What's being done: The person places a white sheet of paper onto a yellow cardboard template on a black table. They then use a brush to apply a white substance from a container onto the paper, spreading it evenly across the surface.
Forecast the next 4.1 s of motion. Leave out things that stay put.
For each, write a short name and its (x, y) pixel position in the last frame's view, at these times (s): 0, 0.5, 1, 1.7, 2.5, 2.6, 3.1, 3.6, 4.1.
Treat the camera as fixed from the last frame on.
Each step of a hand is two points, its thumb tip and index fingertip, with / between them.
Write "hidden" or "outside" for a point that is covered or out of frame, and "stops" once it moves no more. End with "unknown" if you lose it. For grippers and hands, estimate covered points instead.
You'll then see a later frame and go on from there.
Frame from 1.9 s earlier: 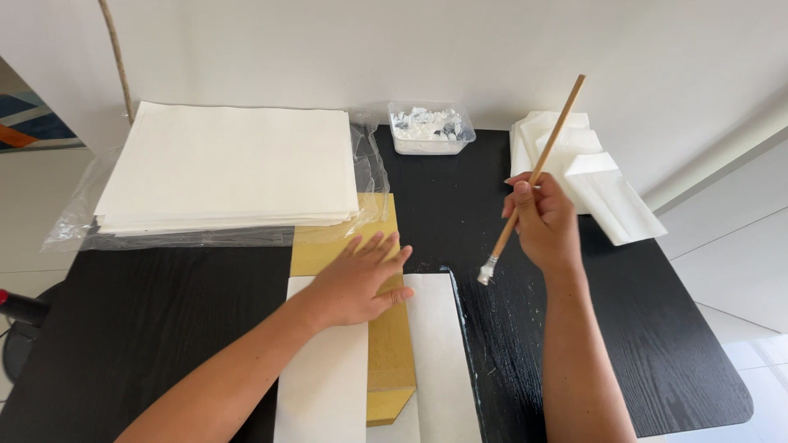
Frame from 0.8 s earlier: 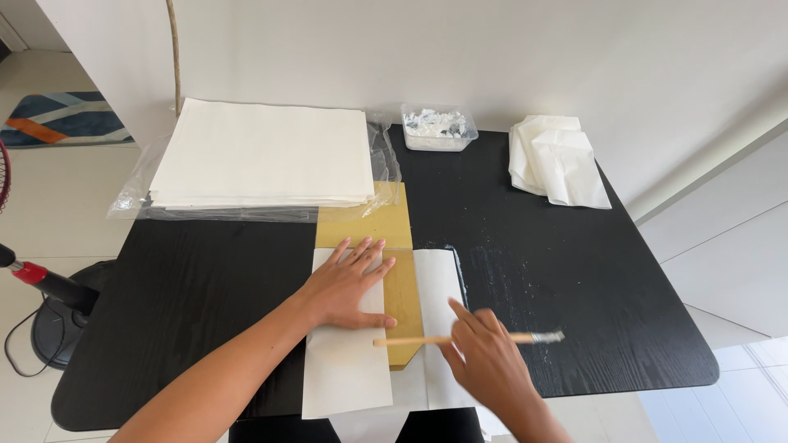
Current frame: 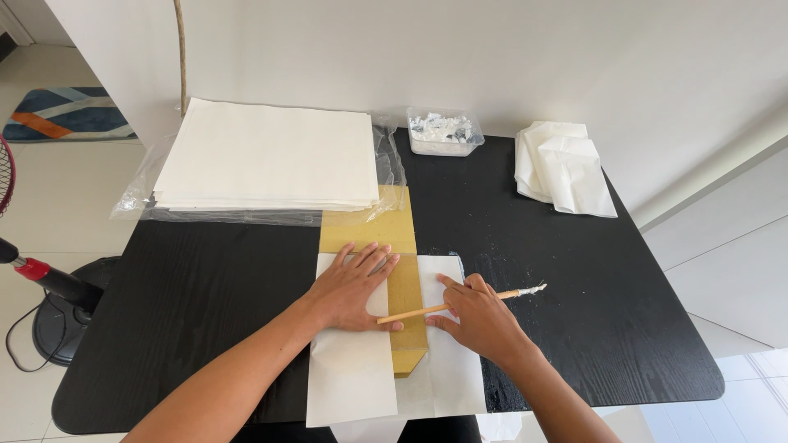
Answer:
wooden-handled glue brush: (462, 304) (461, 304) (461, 304) (460, 302) (579, 178) (583, 185) (566, 187) (534, 188) (520, 186)
left hand: (407, 332)/(399, 261) (404, 310)/(395, 255) (375, 332)/(363, 289) (388, 344)/(377, 288) (395, 344)/(427, 271) (396, 343)/(427, 273) (392, 336)/(432, 269) stops
right hand: (428, 320)/(450, 319) (427, 321)/(448, 320) (428, 322)/(447, 322) (428, 320)/(446, 318) (554, 178)/(532, 195) (563, 181)/(540, 194) (545, 195)/(531, 193) (513, 199)/(495, 198) (496, 203)/(484, 196)

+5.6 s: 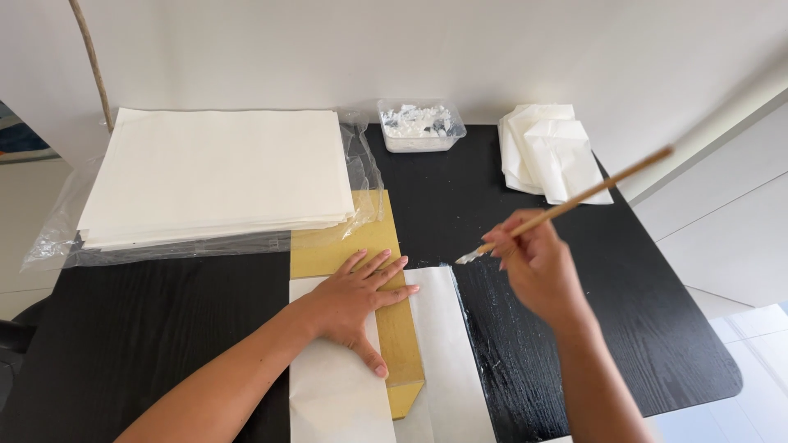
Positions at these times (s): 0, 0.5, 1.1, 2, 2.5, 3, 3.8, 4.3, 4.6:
wooden-handled glue brush: (560, 209) (541, 324) (548, 359) (567, 309) (559, 292) (551, 277) (565, 306) (566, 329) (606, 316)
right hand: (495, 237)/(503, 235) (479, 296)/(492, 299) (489, 327)/(498, 330) (498, 309)/(502, 310) (493, 287)/(502, 287) (489, 272)/(495, 272) (497, 290)/(498, 288) (499, 330)/(496, 328) (517, 313)/(511, 319)

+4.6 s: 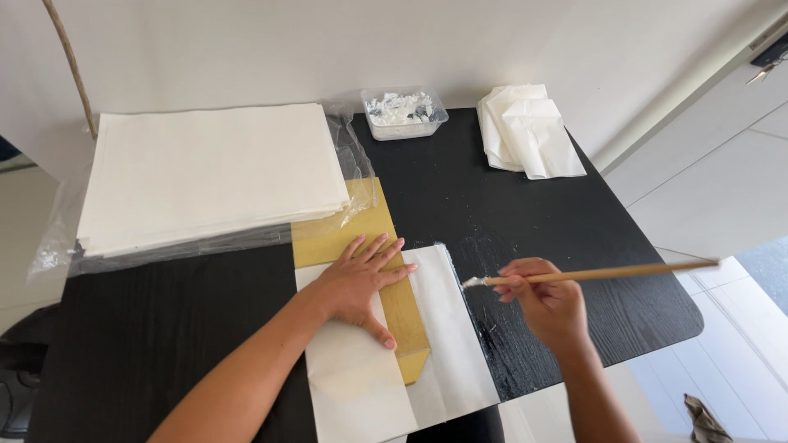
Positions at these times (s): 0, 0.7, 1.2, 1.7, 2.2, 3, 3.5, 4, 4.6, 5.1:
wooden-handled glue brush: (587, 273) (571, 313) (528, 265) (549, 292) (572, 314) (603, 358) (614, 414) (618, 436) (659, 325) (493, 106)
right hand: (510, 278)/(505, 285) (505, 319)/(501, 322) (472, 253)/(468, 252) (483, 288)/(482, 292) (509, 333)/(501, 341) (526, 356)/(511, 357) (561, 384)/(544, 384) (546, 403)/(533, 405) (581, 324)/(579, 312) (451, 109)/(452, 110)

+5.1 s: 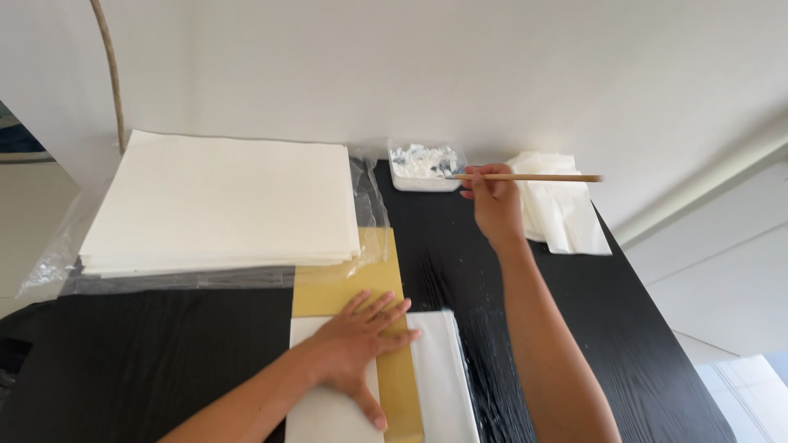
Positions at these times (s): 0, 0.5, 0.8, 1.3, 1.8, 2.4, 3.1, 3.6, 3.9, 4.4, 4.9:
wooden-handled glue brush: (520, 177) (458, 148) (466, 150) (562, 224) outside outside outside outside outside outside (584, 409)
left hand: (385, 433)/(422, 331) (384, 377)/(421, 334) (383, 385)/(421, 334) (384, 428)/(422, 334) (386, 432)/(422, 333) stops
right hand: (476, 174)/(476, 175) (435, 151)/(433, 150) (438, 150)/(435, 149) (522, 235)/(527, 219) outside outside outside outside outside outside (527, 441)/(528, 430)

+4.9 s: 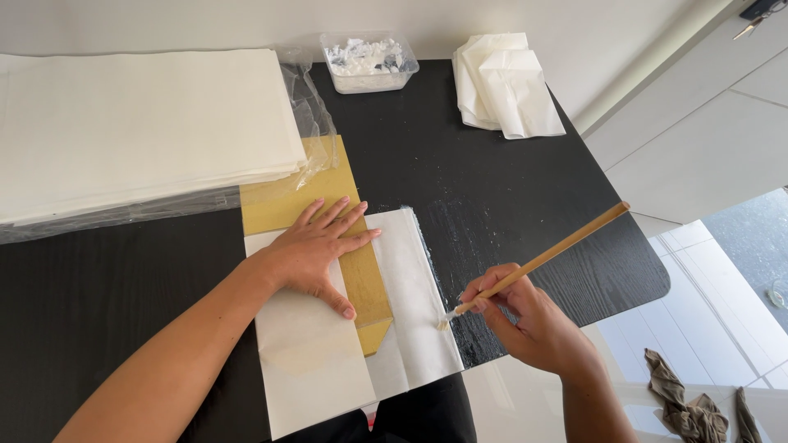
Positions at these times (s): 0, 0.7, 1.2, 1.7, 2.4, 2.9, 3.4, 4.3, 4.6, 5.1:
wooden-handled glue brush: (532, 266) (494, 201) (489, 195) (509, 238) (541, 327) (600, 322) (499, 192) (495, 197) (505, 222) (538, 293)
right hand: (482, 304)/(483, 294) (449, 232)/(451, 221) (437, 202)/(441, 194) (454, 252)/(458, 247) (488, 360)/(490, 353) (515, 321)/(517, 318) (458, 229)/(458, 215) (443, 202)/(448, 200) (451, 239)/(457, 233) (486, 317)/(488, 316)

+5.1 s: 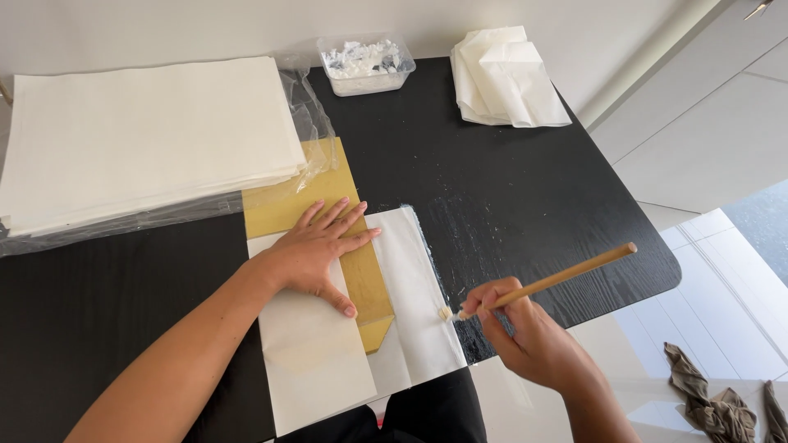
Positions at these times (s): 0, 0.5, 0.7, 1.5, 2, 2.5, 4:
wooden-handled glue brush: (537, 287) (559, 304) (554, 293) (564, 334) (540, 280) (517, 234) (553, 332)
right hand: (486, 312)/(487, 311) (514, 348)/(512, 343) (509, 336)/(506, 330) (506, 356)/(501, 356) (498, 321)/(493, 325) (473, 277)/(471, 267) (513, 374)/(509, 382)

